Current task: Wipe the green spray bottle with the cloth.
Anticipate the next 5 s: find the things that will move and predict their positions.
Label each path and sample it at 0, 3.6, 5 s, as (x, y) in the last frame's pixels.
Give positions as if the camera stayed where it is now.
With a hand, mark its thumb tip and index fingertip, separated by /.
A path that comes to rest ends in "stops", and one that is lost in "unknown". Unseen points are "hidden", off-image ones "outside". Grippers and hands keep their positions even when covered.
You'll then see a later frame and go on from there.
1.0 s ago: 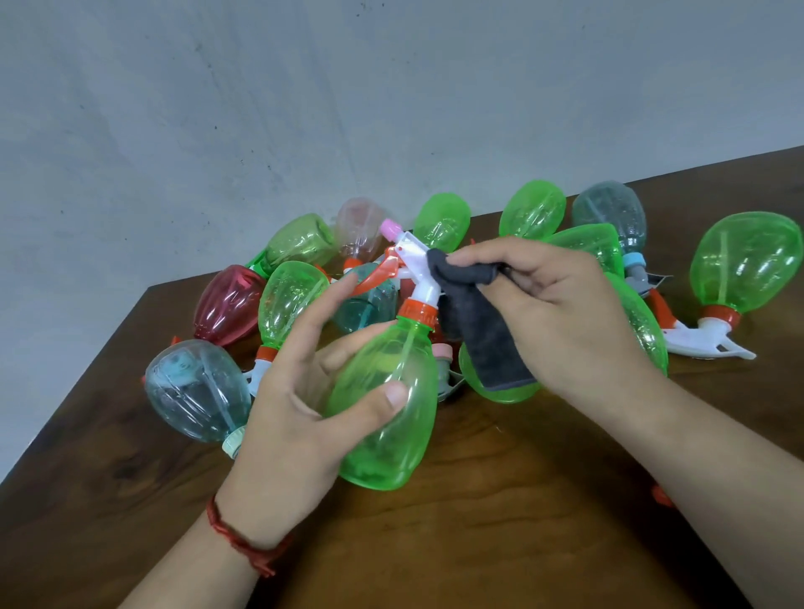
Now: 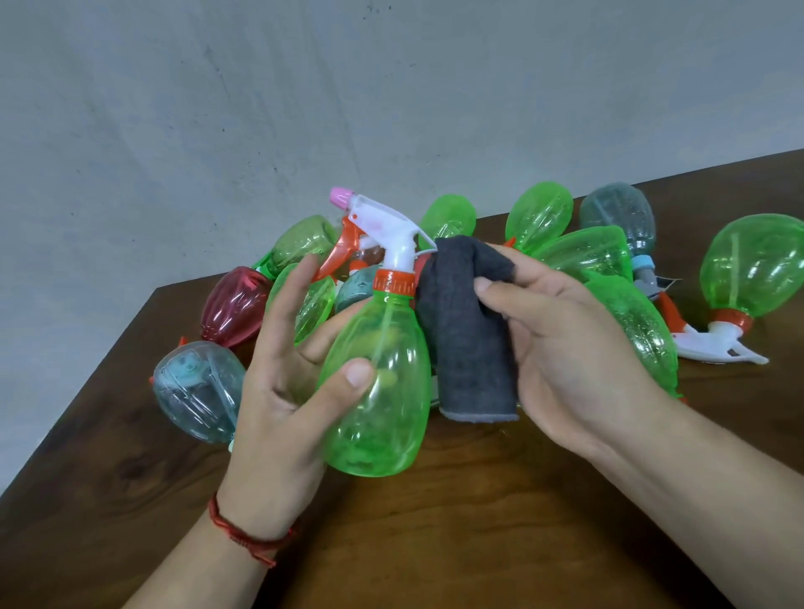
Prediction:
green spray bottle with pink nozzle: (379, 362) (381, 387) (349, 310)
dark grey cloth: (467, 329) (504, 246) (418, 329)
left hand: (369, 365)/(314, 261) (380, 393)/(390, 309) (318, 319)/(326, 278)
right hand: (473, 291)/(446, 255) (529, 258)/(494, 215) (444, 341)/(405, 299)

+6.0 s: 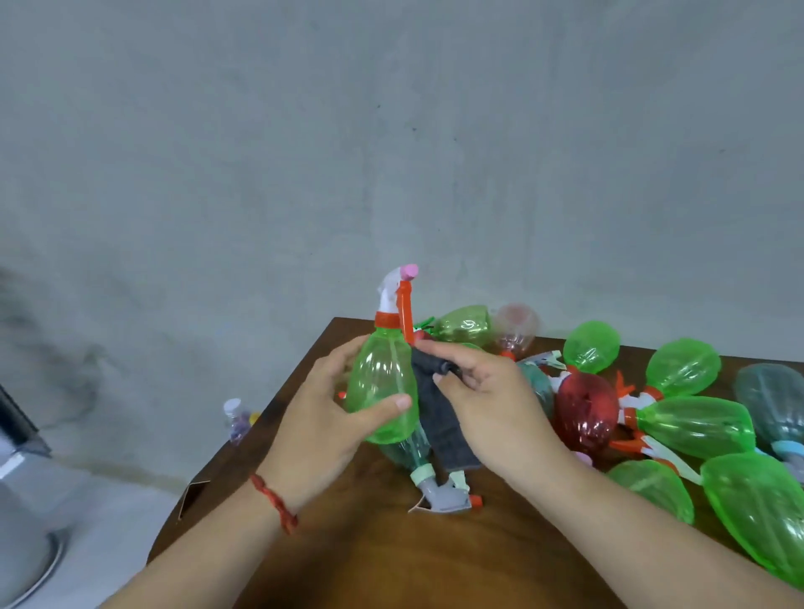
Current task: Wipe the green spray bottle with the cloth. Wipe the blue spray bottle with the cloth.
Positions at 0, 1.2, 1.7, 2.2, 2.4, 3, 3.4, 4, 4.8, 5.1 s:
green spray bottle with pink nozzle: (384, 372) (345, 307) stops
blue spray bottle with grey head: (410, 452) (410, 452) (403, 438) (394, 420) (459, 391) (578, 391) (568, 414) (536, 393) stops
dark grey cloth: (440, 408) (403, 312) (510, 420) (594, 480) (608, 454) (623, 412) (614, 411) (553, 356) (557, 414) (556, 412)
left hand: (408, 394)/(379, 335) (332, 334)/(317, 309) (371, 428)/(418, 385) (347, 445)/(351, 389) (446, 443)/(426, 369) (581, 461)/(553, 364) (576, 487)/(552, 373) (554, 447)/(521, 355) (555, 455)/(517, 363) (557, 459)/(520, 364)
right hand: (438, 370)/(411, 340) (401, 294)/(395, 287) (500, 386)/(487, 376) (586, 441)/(573, 424) (598, 414)/(593, 398) (621, 391)/(618, 366) (608, 416)/(607, 383) (561, 355)/(552, 337) (588, 440)/(557, 418) (591, 438)/(558, 414)

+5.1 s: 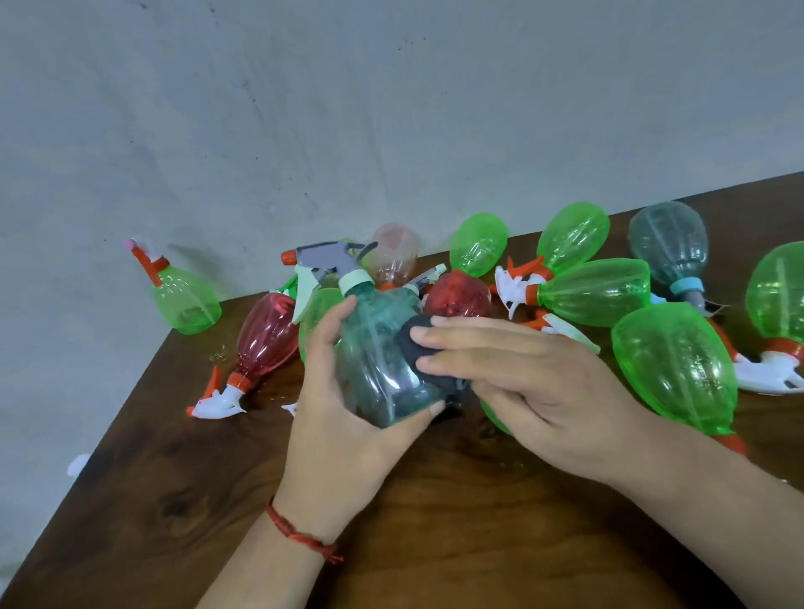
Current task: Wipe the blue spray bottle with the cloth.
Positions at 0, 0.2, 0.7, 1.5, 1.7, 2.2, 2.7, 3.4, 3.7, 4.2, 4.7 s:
blue spray bottle with grey head: (381, 342) (419, 360) (395, 346) (425, 359) (414, 356) (362, 335) (420, 355) (389, 339) (428, 356) (359, 329) (416, 347)
dark grey cloth: (423, 348) (446, 331) (432, 345) (477, 349) (467, 351) (432, 373) (479, 359) (465, 378) (492, 355) (451, 384) (479, 362)
left hand: (442, 407)/(363, 300) (459, 424)/(395, 315) (453, 409)/(375, 303) (463, 432)/(404, 314) (455, 424)/(399, 310) (433, 396)/(345, 292) (459, 421)/(400, 309) (447, 403)/(364, 296) (475, 434)/(402, 308) (431, 387)/(342, 295) (462, 419)/(399, 305)
right hand: (476, 365)/(423, 351) (476, 341)/(429, 312) (478, 364)/(428, 347) (486, 338)/(449, 308) (481, 352)/(437, 319) (472, 376)/(413, 366) (490, 339)/(447, 308) (484, 355)/(435, 329) (493, 330)/(453, 301) (474, 370)/(422, 348) (491, 340)/(447, 309)

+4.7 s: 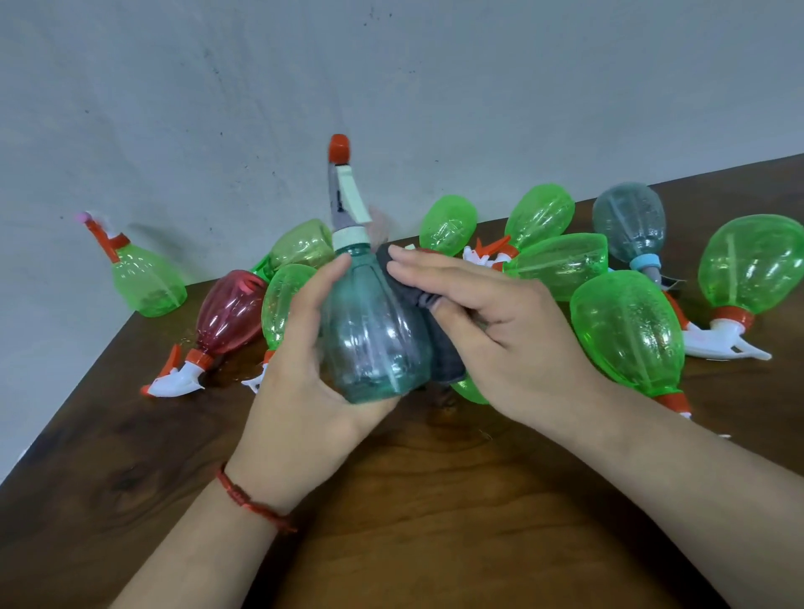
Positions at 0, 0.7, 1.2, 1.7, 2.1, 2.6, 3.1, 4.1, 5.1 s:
blue spray bottle with grey head: (371, 311) (378, 319) (340, 304) (352, 304) (353, 302) (323, 299) (376, 315) (348, 312) (371, 318)
dark grey cloth: (430, 320) (437, 326) (416, 342) (423, 329) (415, 328) (390, 334) (434, 324) (388, 315) (398, 308)
left hand: (414, 380)/(349, 263) (402, 380)/(369, 271) (394, 362)/(321, 249) (406, 376)/(330, 262) (403, 366)/(327, 254) (387, 359)/(308, 259) (413, 385)/(351, 260) (395, 374)/(333, 270) (404, 391)/(360, 274)
right hand: (442, 299)/(396, 266) (448, 294)/(401, 261) (432, 318)/(381, 293) (437, 309)/(390, 276) (433, 313)/(384, 283) (428, 330)/(370, 312) (443, 299)/(398, 254) (430, 325)/(375, 307) (448, 340)/(391, 339)

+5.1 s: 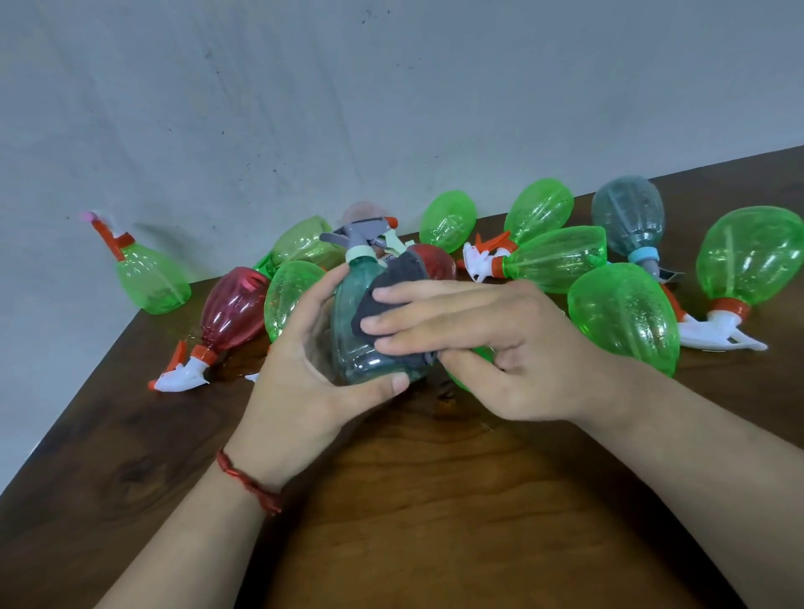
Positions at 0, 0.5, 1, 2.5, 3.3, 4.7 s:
blue spray bottle with grey head: (371, 311) (384, 315) (352, 304) (387, 323) (351, 304) (394, 311)
dark grey cloth: (396, 301) (430, 308) (384, 307) (435, 317) (381, 301) (450, 316)
left hand: (403, 383)/(359, 268) (409, 392)/(360, 267) (401, 383)/(347, 269) (424, 393)/(371, 267) (398, 371)/(343, 270) (424, 390)/(359, 256)
right hand: (445, 332)/(389, 332) (438, 292)/(394, 256) (438, 343)/(378, 350) (440, 293)/(388, 265) (430, 325)/(372, 315) (444, 280)/(401, 247)

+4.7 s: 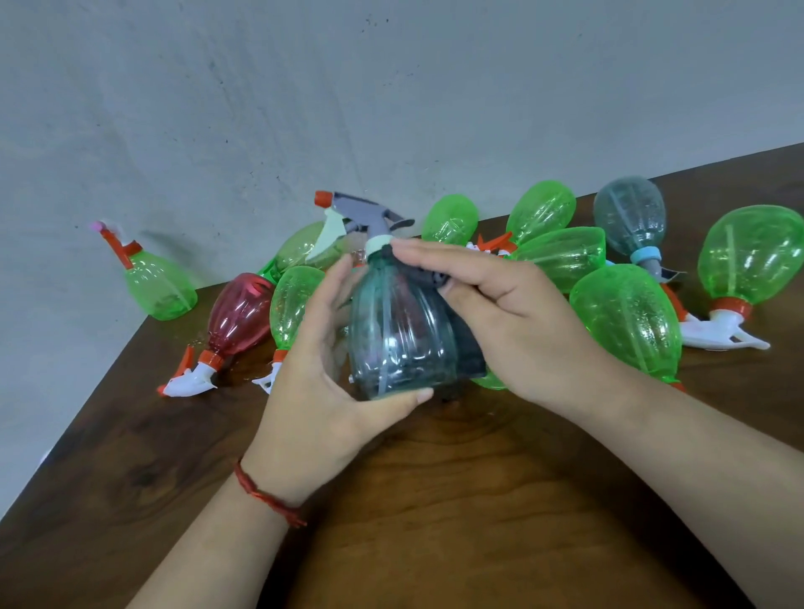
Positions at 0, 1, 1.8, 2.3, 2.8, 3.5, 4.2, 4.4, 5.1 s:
blue spray bottle with grey head: (397, 316) (382, 323) (354, 307) (336, 303) (316, 298) (316, 306) (308, 294) (300, 297) (345, 323)
dark grey cloth: (452, 320) (429, 335) (385, 309) (395, 344) (404, 376) (418, 375) (380, 384) (417, 316) (444, 338)
left hand: (428, 393)/(362, 263) (420, 395)/(366, 275) (404, 374)/(344, 270) unknown
right hand: (446, 285)/(403, 253) (440, 306)/(385, 280) (420, 337)/(366, 335) unknown

